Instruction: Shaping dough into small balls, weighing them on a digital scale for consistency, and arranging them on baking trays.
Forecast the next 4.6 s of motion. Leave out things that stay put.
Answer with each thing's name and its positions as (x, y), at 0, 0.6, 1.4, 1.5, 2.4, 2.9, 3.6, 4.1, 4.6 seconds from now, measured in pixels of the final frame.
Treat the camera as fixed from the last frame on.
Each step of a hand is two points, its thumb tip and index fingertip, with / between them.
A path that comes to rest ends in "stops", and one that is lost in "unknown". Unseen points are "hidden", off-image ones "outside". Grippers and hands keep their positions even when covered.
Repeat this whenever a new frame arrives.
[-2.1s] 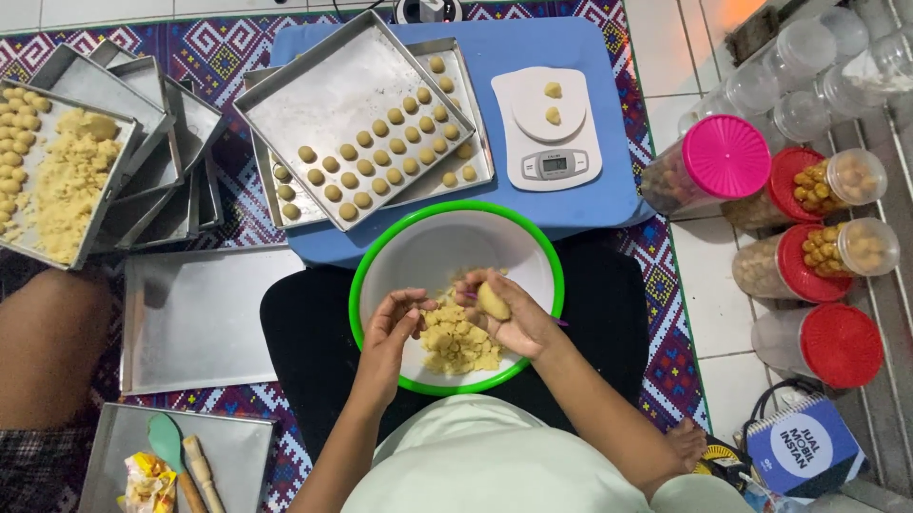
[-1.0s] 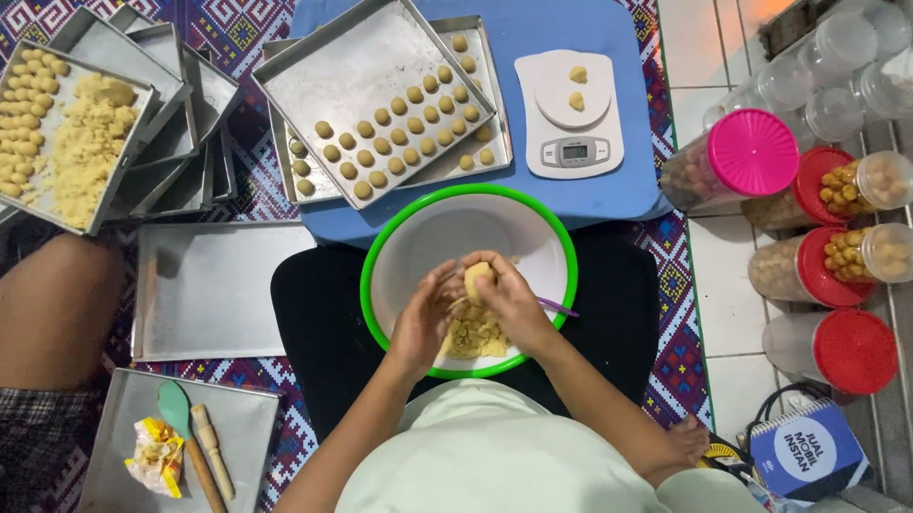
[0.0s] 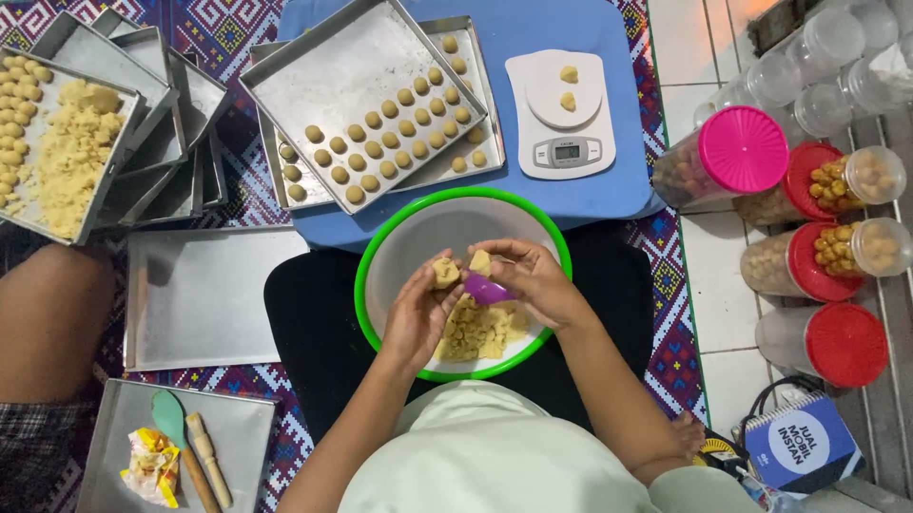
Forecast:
large yellow dough lump: (445, 271) (442, 276) (444, 280) (444, 278) (445, 274) (443, 272) (442, 269) (428, 264) (438, 270)
small yellow dough piece: (481, 262) hidden hidden hidden hidden hidden (433, 314) (422, 309) (476, 239)
left hand: (429, 268)/(448, 252) (418, 269)/(448, 254) (421, 275)/(450, 259) (423, 275)/(450, 258) (417, 272)/(451, 255) (426, 269)/(447, 254) (420, 263)/(447, 251) (400, 257)/(433, 242) (408, 270)/(443, 255)
right hand: (488, 267)/(479, 249) (432, 323)/(425, 318) (434, 333)/(422, 334) (434, 332)/(421, 335) (435, 329)/(427, 325) (445, 318)/(432, 322) (447, 318)/(437, 320) (497, 289)/(475, 282) (449, 312)/(444, 301)

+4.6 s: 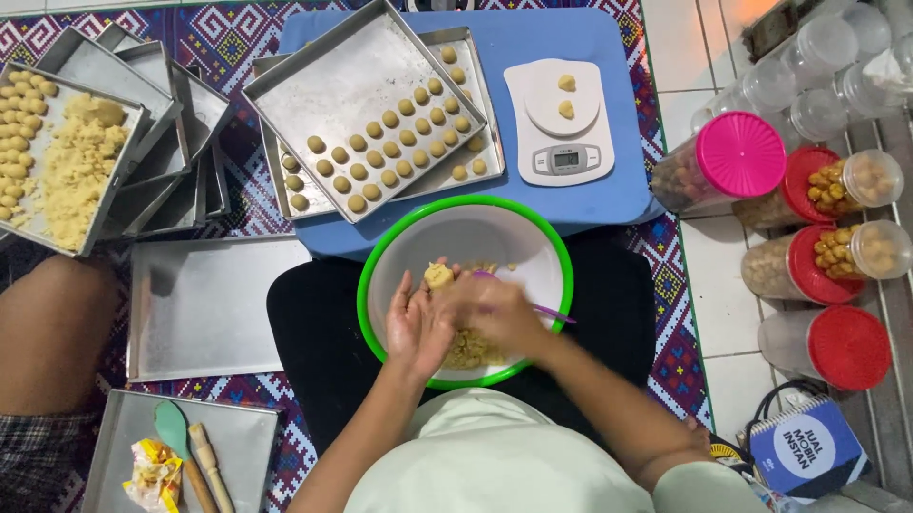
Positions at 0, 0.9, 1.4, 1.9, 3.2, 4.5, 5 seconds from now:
large yellow dough lump: (438, 276) (413, 293) (426, 298) (427, 311) (421, 317) stops
small yellow dough piece: (474, 245) (583, 99) stops
left hand: (407, 277)/(442, 261) (403, 296)/(420, 274) (418, 298)/(433, 279) (415, 295)/(434, 297) (421, 302)/(434, 307) stops
right hand: (449, 317)/(444, 307) (547, 197)/(543, 188) (474, 326)/(464, 315) (478, 315)/(470, 308) (592, 98)/(587, 86) (591, 100)/(587, 93) (601, 86)/(599, 81)

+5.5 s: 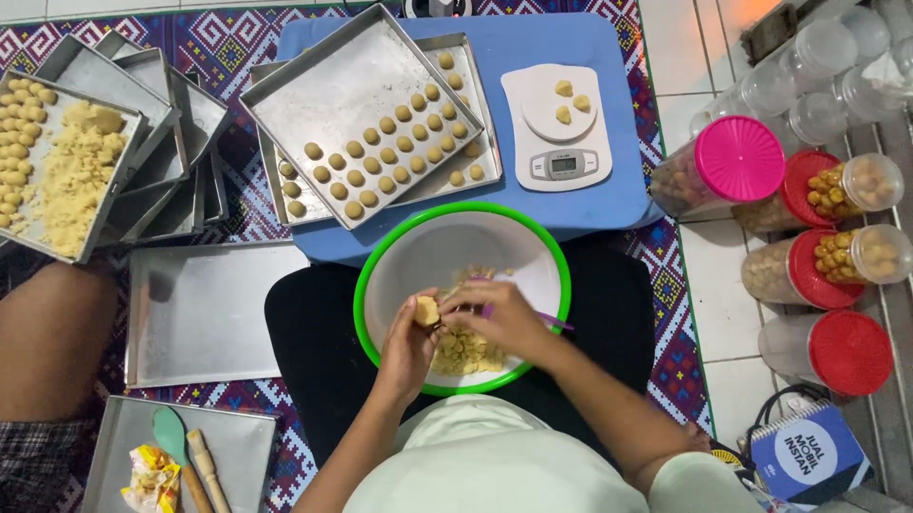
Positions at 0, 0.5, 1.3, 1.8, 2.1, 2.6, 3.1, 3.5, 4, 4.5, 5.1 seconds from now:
large yellow dough lump: (425, 311) (430, 309) (473, 295) (499, 286) (495, 278) (492, 269) (486, 274) (493, 277) (502, 281) (464, 280) (450, 282)
left hand: (411, 297)/(433, 292) (412, 302)/(439, 290) (421, 308)/(451, 287) (407, 307)/(427, 283) (407, 306)/(426, 286) (422, 312)/(437, 293) (424, 312)/(438, 294) (426, 311)/(440, 294) (431, 307)/(445, 290) (438, 294)/(454, 279) (456, 283)/(462, 264)
right hand: (446, 321)/(442, 315) (440, 326)/(436, 320) (454, 277)/(442, 268) (511, 235)/(505, 279) (504, 241)/(487, 259) (507, 247)/(481, 247) (501, 247)/(474, 247) (513, 238)/(523, 290) (505, 237)/(496, 268) (457, 293)/(456, 256) (460, 293)/(459, 282)

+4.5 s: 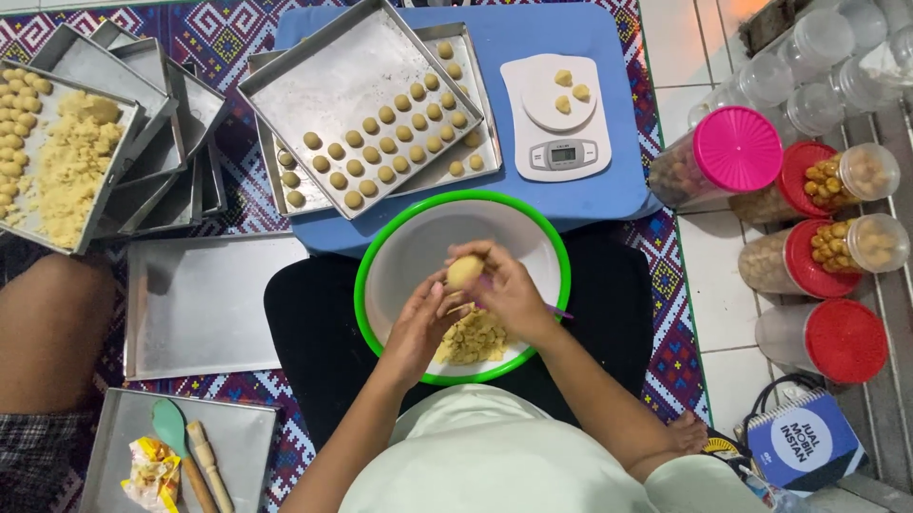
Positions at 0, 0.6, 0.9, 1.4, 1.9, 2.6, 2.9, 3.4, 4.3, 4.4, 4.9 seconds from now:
large yellow dough lump: (464, 272) (449, 275) (452, 271) (455, 253) (459, 259) (463, 256) (460, 250) (459, 244) (468, 235) (465, 233) (462, 249)
small yellow dough piece: hidden hidden (482, 260) hidden hidden hidden (441, 303) (453, 288) (449, 288) (439, 288) (436, 301)
left hand: (438, 286)/(453, 272) (455, 275)/(462, 257) (444, 271)/(457, 254) (422, 256)/(455, 240) (412, 259)/(458, 249) (417, 256)/(455, 251) (412, 250)/(459, 240) (418, 244)/(458, 240) (420, 228)/(462, 228) (419, 233)/(457, 232) (428, 245)/(455, 242)
right hand: (456, 285)/(456, 249) (460, 285)/(458, 274) (481, 263)/(479, 241) (440, 315)/(429, 308) (430, 321)/(432, 309) (444, 318)/(435, 322) (454, 306)/(441, 287) (457, 301)/(450, 284) (453, 290)/(443, 269) (449, 307)/(438, 293) (447, 309)/(438, 307)

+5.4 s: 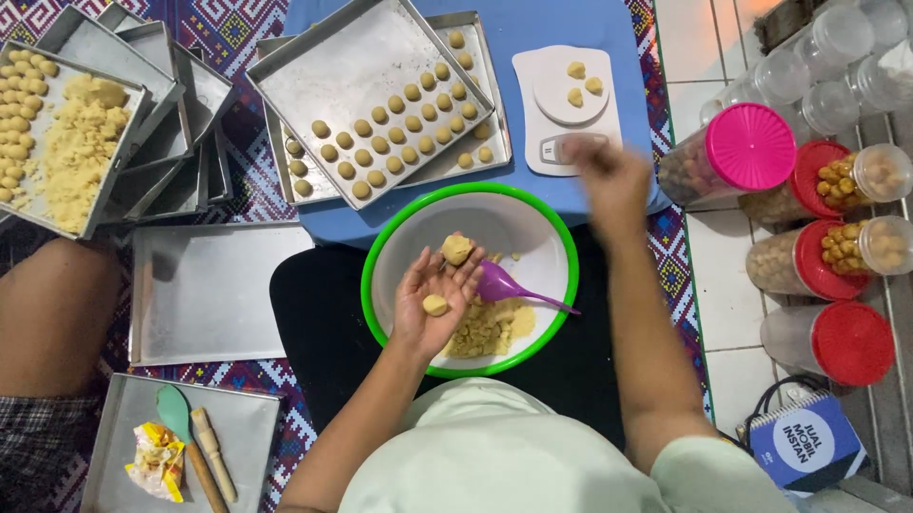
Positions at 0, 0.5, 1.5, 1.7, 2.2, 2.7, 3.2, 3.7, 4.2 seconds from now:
large yellow dough lump: (456, 249) (438, 269) (421, 266) (421, 266) (419, 273) (419, 272) (422, 275) (439, 263) (455, 264)
small yellow dough piece: (435, 304) (416, 328) (403, 324) (403, 324) (402, 332) (402, 330) (404, 332) (417, 324) hidden
left hand: (424, 249)/(442, 249) (407, 276)/(428, 270) (389, 272)/(402, 277) (389, 272)/(402, 276) (390, 281)/(421, 259) (390, 281)/(419, 259) (393, 283)/(422, 262) (411, 272)/(423, 269) (413, 268)/(451, 260)
right hand: (575, 151)/(567, 149) (600, 91)/(600, 78) (500, 299)/(487, 299) (491, 308)/(479, 306) (628, 99)/(635, 76) (606, 94)/(617, 57) (607, 101)/(611, 66) (515, 255)/(498, 246) (432, 332)/(422, 320)

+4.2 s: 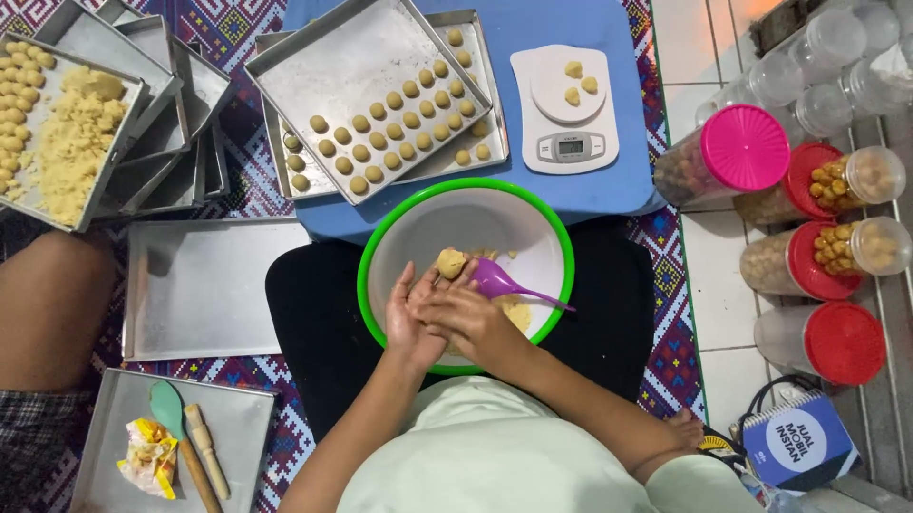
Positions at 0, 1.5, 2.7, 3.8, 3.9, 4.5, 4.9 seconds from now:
large yellow dough lump: (451, 262) (448, 258) (445, 262) (463, 245) (464, 240) (460, 249) (457, 256)
small yellow dough piece: hidden (425, 316) (424, 324) (435, 303) (435, 298) (430, 310) (428, 318)
left hand: (409, 265)/(447, 257) (413, 259)/(431, 266) (418, 266)/(432, 265) (419, 236)/(446, 245) (416, 239)/(445, 244) (412, 247)/(454, 244) (413, 254)/(448, 253)
right hand: (427, 328)/(418, 317) (434, 326)/(424, 320) (434, 329)/(427, 328) (447, 304)/(447, 286) (458, 295)/(461, 273) (441, 320)/(423, 313) (438, 327)/(431, 323)

